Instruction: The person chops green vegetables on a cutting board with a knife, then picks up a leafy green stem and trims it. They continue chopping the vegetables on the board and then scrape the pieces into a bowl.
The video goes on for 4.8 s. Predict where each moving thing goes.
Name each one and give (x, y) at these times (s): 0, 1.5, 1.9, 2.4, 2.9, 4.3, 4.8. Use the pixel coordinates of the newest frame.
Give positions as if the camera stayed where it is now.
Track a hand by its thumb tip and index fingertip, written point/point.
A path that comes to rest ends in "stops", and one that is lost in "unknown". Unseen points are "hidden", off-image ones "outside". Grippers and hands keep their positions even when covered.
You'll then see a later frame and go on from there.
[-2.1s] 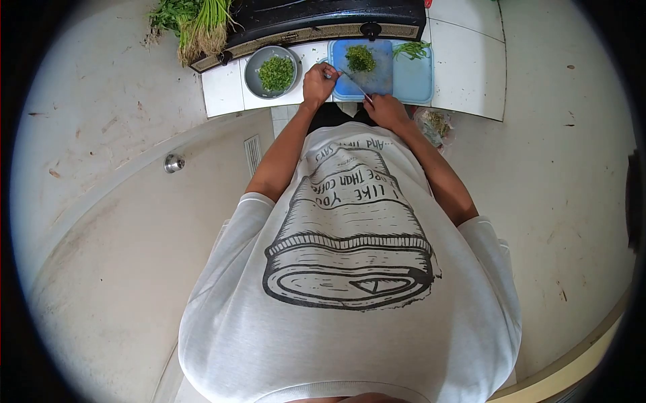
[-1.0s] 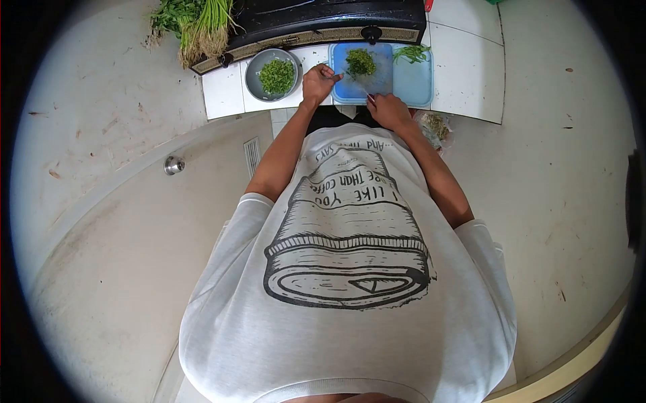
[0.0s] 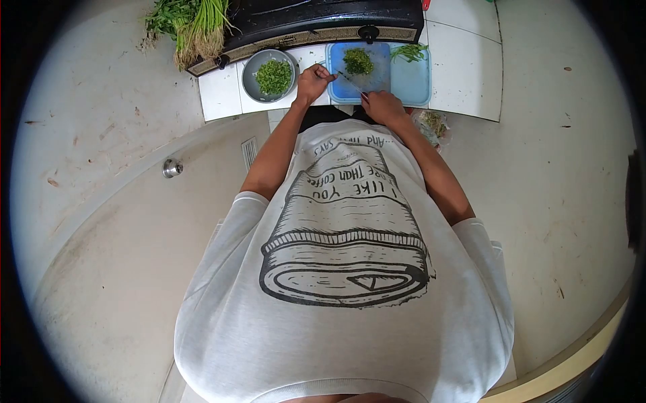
kitchen knife with red handle: (357, 88) (357, 92) (356, 92) (358, 93) (358, 94) (396, 91) (388, 89)
left hand: (338, 77)/(327, 78) (336, 78)/(325, 81) (335, 78)/(325, 80) (335, 78)/(326, 79) (335, 78)/(326, 80) (354, 85)/(362, 56) (355, 92)/(367, 63)
right hand: (363, 102)/(372, 105) (363, 104)/(372, 108) (363, 105)/(372, 109) (362, 105)/(373, 109) (362, 107)/(372, 110) (401, 106)/(410, 108) (393, 84)/(385, 105)

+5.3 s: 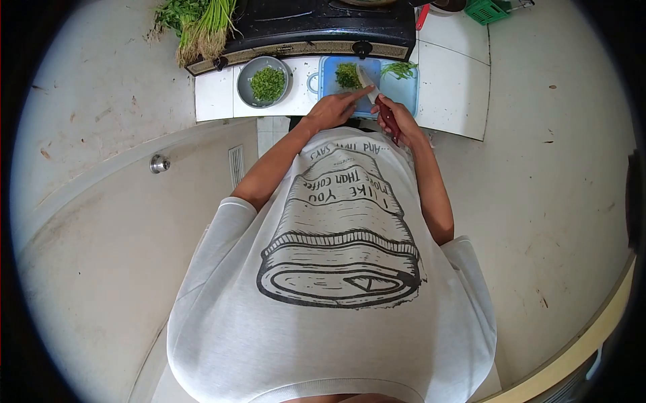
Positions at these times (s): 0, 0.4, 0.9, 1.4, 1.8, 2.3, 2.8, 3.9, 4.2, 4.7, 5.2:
kitchen knife with red handle: (378, 101) (377, 100) (375, 103) (378, 102) (377, 102) (367, 99) (358, 90) (377, 132) (376, 147) (392, 147) (410, 129)
left hand: (354, 109)/(367, 83) (342, 97)/(349, 68) (338, 90)/(345, 63) (342, 97)/(352, 69) (345, 102)/(358, 72) (326, 87)/(322, 73) (304, 94)/(304, 84) (346, 85)/(359, 75) (372, 88)/(386, 80) (386, 81)/(389, 73) (389, 72)/(389, 73)
right hand: (382, 94)/(373, 113) (382, 95)/(376, 110) (383, 95)/(374, 115) (382, 99)/(376, 115) (383, 98)/(377, 114) (373, 109)/(380, 110) (360, 98)/(369, 100) (379, 132)/(366, 141) (379, 148)/(363, 153) (394, 149)/(379, 153) (411, 133)/(397, 140)

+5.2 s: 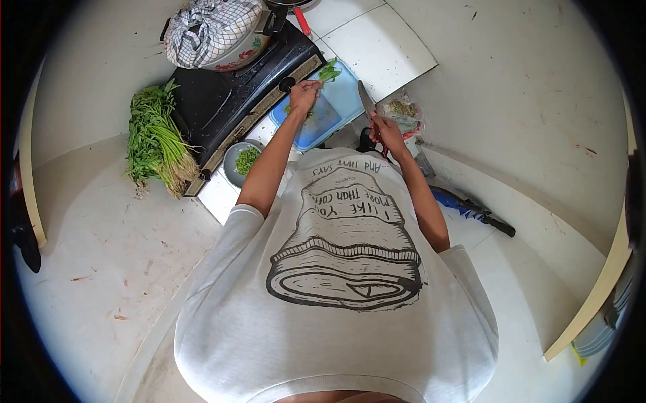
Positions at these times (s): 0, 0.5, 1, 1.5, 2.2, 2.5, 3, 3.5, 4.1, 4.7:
kitchen knife with red handle: (370, 111) (372, 105) (368, 100) (362, 93) (338, 74) (331, 73) (300, 91) (268, 103) (284, 93) (287, 83)
leafy green stem: (326, 76) (327, 78) (330, 78) (335, 79) (331, 84) (318, 86) (287, 123) (261, 136) (263, 130) (257, 129)
left hand: (319, 84)/(320, 84) (322, 88)/(323, 87) (327, 87)/(334, 87) (327, 89)/(327, 87) (325, 96)/(327, 89) (311, 95)/(312, 87) (283, 112)/(287, 107) (265, 136)/(269, 131) (263, 138)/(269, 135) (252, 140)/(255, 134)
right hand: (374, 113)/(370, 127) (375, 107)/(373, 122) (370, 101)/(368, 117) (363, 96)/(362, 109) (332, 92)/(338, 86) (322, 95)/(331, 93) (293, 113)/(306, 110) (263, 126)/(272, 124) (272, 117)/(283, 114) (275, 108)/(286, 105)

